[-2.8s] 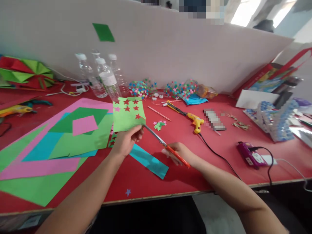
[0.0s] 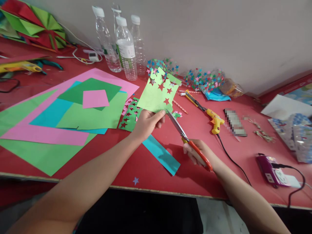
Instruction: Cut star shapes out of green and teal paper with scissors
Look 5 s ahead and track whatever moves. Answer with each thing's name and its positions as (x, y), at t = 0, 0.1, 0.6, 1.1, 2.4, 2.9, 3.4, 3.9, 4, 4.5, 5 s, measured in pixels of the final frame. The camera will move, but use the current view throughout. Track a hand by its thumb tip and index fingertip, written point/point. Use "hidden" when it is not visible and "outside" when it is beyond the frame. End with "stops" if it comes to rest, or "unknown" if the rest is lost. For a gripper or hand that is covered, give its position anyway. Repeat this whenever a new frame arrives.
light green paper with star cutouts: (158, 93) (158, 93) (157, 93) (154, 93) (152, 102) (153, 102) (156, 97) (166, 91) (168, 91) (172, 93) (175, 96)
left hand: (165, 111)/(163, 122) (165, 111)/(163, 122) (164, 111)/(163, 122) (160, 109)/(162, 119) (168, 113)/(166, 129) (167, 113)/(166, 129) (164, 111)/(161, 123) (165, 111)/(163, 112) (165, 111)/(163, 112) (165, 110)/(164, 114) (165, 111)/(165, 114)

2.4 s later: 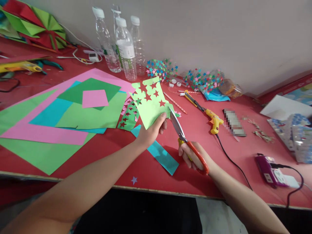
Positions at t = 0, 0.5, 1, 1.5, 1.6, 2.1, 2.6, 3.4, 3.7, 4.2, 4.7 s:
light green paper with star cutouts: (151, 102) (151, 102) (155, 97) (165, 91) (167, 91) (171, 93) (174, 96) (179, 99) (178, 100) stops
left hand: (166, 112)/(165, 129) (166, 113)/(165, 129) (163, 111)/(160, 123) (164, 110)/(162, 112) (163, 110)/(162, 112) (163, 110)/(162, 113) (163, 111)/(163, 114) (164, 109)/(163, 115) (164, 110)/(161, 117) stops

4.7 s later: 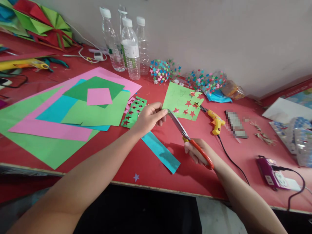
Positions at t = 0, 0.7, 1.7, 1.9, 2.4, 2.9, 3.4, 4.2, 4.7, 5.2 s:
light green paper with star cutouts: (182, 101) (180, 100) (168, 93) (169, 93) (171, 93) (184, 100) (182, 109) (183, 117) stops

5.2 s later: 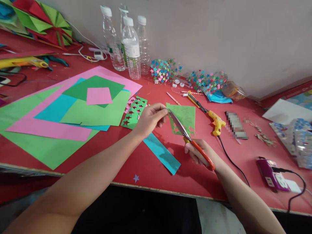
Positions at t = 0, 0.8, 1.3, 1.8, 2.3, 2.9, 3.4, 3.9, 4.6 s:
light green paper with star cutouts: (183, 119) (182, 119) (183, 119) (180, 120) (186, 116) (187, 106) (187, 106) (188, 106) (188, 110)

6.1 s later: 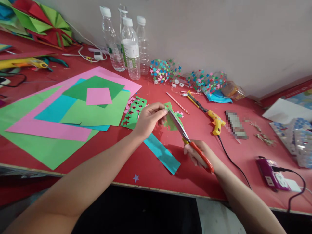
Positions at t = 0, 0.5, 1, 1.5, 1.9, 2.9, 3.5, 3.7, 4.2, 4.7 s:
light green paper with star cutouts: (172, 119) (174, 119) (174, 119) (173, 119) (175, 121) (183, 117) (180, 122) (180, 122) (179, 122) (183, 121)

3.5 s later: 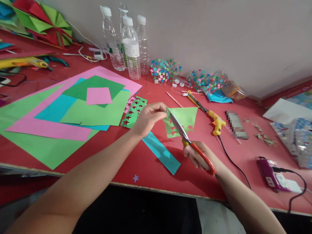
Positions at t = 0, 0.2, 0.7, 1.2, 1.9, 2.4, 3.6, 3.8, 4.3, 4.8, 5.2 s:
red and yellow handled scissors: (189, 142) (189, 142) (189, 142) (189, 141) (188, 141) (190, 139) (213, 122) (211, 122) (205, 125) (211, 126) (203, 127)
light green paper with star cutouts: (180, 122) (180, 122) (179, 122) (183, 121) (178, 121) (170, 121) (192, 123) (190, 126) (181, 133) (178, 128) (178, 118)
left hand: (166, 114)/(163, 117) (166, 114)/(163, 117) (167, 114)/(164, 118) (169, 112)/(167, 114) (167, 112)/(166, 115) (166, 111)/(163, 115) (173, 118)/(172, 120) (175, 118)/(173, 120) (181, 133)/(177, 131) (175, 151)/(177, 136) (179, 128)/(174, 128)
right hand: (183, 146)/(187, 157) (183, 146)/(186, 156) (183, 147)/(185, 156) (181, 145)/(186, 154) (181, 144)/(185, 154) (182, 144)/(187, 153) (203, 125)/(207, 136) (201, 125)/(205, 136) (194, 132)/(198, 138) (198, 130)/(199, 136) (191, 133)/(192, 140)

